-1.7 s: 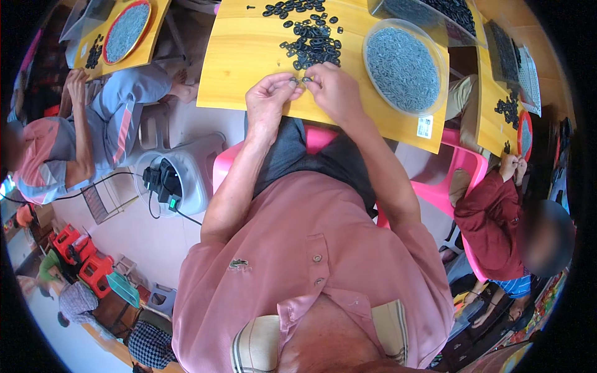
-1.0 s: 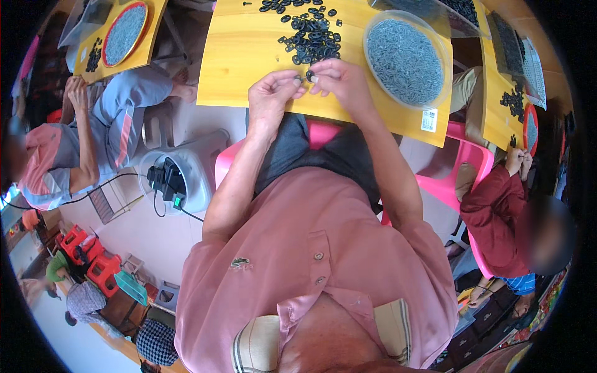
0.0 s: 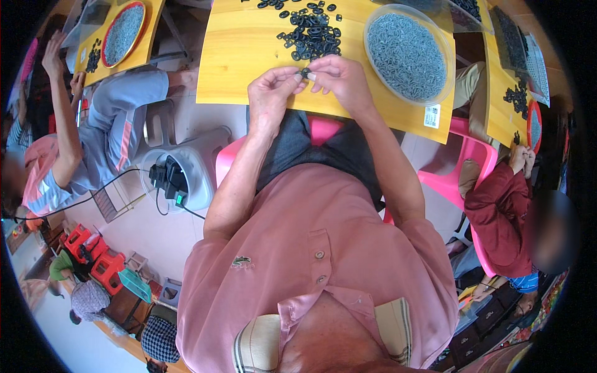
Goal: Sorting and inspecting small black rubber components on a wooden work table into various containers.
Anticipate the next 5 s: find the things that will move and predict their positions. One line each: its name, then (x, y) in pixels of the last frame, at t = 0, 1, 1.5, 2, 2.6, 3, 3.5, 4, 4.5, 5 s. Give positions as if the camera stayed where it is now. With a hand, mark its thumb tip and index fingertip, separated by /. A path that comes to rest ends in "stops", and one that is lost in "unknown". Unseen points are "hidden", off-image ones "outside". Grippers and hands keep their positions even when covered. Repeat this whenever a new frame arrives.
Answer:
small black plastic insert: (299, 75) (300, 75) (301, 79) (304, 81) (310, 81) (308, 78) stops

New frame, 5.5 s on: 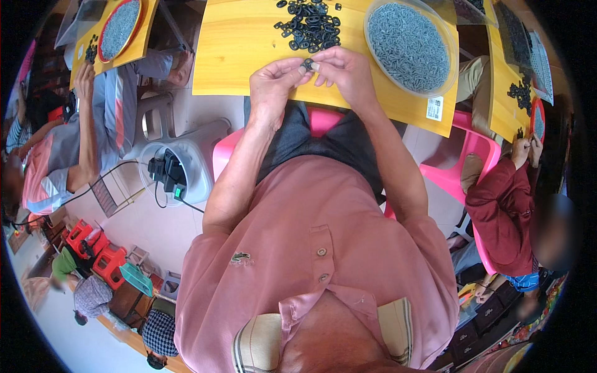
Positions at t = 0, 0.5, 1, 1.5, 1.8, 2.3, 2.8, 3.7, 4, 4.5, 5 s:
black oval plastic shell: (308, 63) (309, 63) (313, 72) (317, 73) (313, 74) hidden hidden hidden hidden hidden hidden
black oval plastic shell: hidden hidden hidden hidden hidden hidden (330, 51) (305, 68) stops
left hand: (302, 68)/(301, 63) (305, 68)/(302, 62) (319, 79)/(318, 63) (319, 78)/(315, 67) (318, 79)/(314, 69) (300, 50)/(302, 45) (295, 51)/(297, 45) (273, 45)/(269, 37) (284, 47)/(283, 39) (293, 63)/(293, 53) (291, 61)/(293, 53)
right hand: (318, 65)/(314, 60) (317, 64)/(313, 61) (320, 69)/(324, 65) stops

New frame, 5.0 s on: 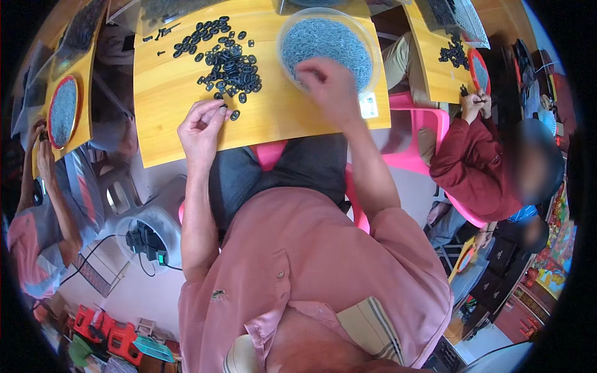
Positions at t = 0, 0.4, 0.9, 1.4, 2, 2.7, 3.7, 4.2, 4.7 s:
black oval plastic shell: (234, 115) (234, 115) (234, 115) (234, 115) (234, 115) (234, 115) (236, 115) (239, 104) (232, 94)
right hand: (303, 74)/(300, 68) (319, 69)/(316, 60) (319, 66)/(320, 61) (313, 65)/(314, 62) (293, 72)/(291, 66) (235, 97)/(230, 89) (242, 117)/(239, 110) (243, 107)/(242, 101) (242, 94)/(237, 88)

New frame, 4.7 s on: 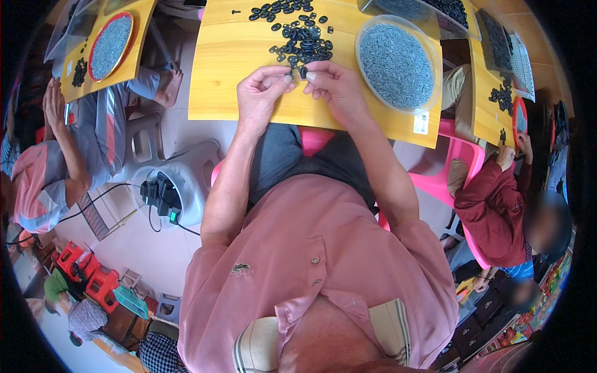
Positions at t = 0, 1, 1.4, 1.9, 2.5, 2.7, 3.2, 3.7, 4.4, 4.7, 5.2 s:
black oval plastic shell: (303, 72) (300, 71) (296, 72) (295, 71) (301, 83) (308, 92) (308, 96) (311, 91) hidden hidden hidden
small black plastic insert: (290, 75) (292, 74) (292, 75) (293, 74) (301, 83) (307, 92) hidden hidden hidden hidden hidden
left hand: (289, 80)/(287, 69) (290, 77)/(289, 69) (290, 77)/(290, 69) (290, 77)/(290, 69) (303, 88)/(300, 73) (311, 102)/(311, 84) (312, 101)/(310, 91) (316, 101)/(313, 85) (308, 84)/(305, 83) (289, 75)/(289, 70) (303, 75)/(298, 64)
right hand: (312, 75)/(307, 67) (306, 74)/(303, 67) (304, 75)/(301, 68) (304, 74)/(300, 67) (308, 81)/(307, 74) (314, 89)/(316, 80) (317, 94)/(320, 89) (316, 86)/(318, 81) (312, 318)/(289, 326) (389, 326)/(390, 338) (372, 156)/(372, 136)

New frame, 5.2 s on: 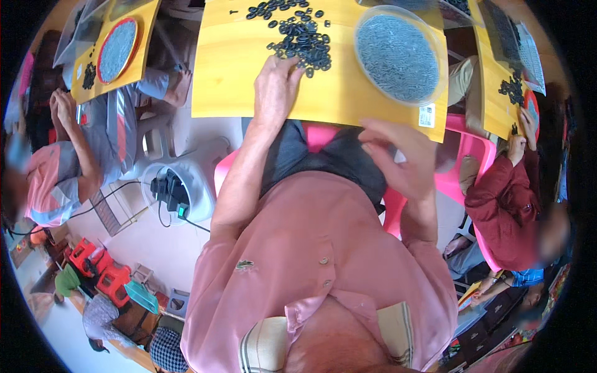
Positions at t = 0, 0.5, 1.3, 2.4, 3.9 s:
small black plastic insert: hidden (291, 72) (307, 83) (307, 84) (304, 79)
left hand: (300, 71)/(295, 59) (291, 75)/(287, 72) (303, 86)/(306, 78) (304, 87)/(306, 78) (302, 82)/(302, 72)
right hand: (366, 147)/(364, 126) (411, 88)/(410, 81) (401, 82)/(402, 79) (397, 80)/(395, 72) (317, 78)/(315, 75)

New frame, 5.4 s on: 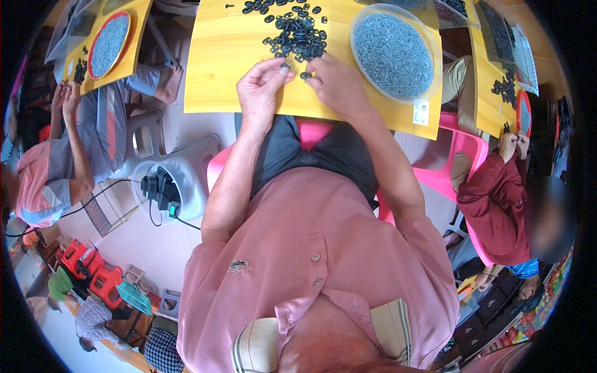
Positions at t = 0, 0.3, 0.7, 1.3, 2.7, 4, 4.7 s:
small black plastic insert: (285, 66) (289, 68) (293, 69) (295, 71) (299, 72) hidden hidden
left hand: (284, 70)/(282, 60) (287, 71)/(287, 61) (291, 72)/(290, 63) (293, 72)/(293, 65) (297, 73)/(296, 65) (316, 88)/(306, 88) (320, 99)/(308, 99)
right hand: (311, 79)/(312, 70) (307, 81)/(311, 76) (313, 74)/(309, 64) (313, 72)/(305, 63) (309, 69)/(306, 65) outside (312, 57)/(310, 53)

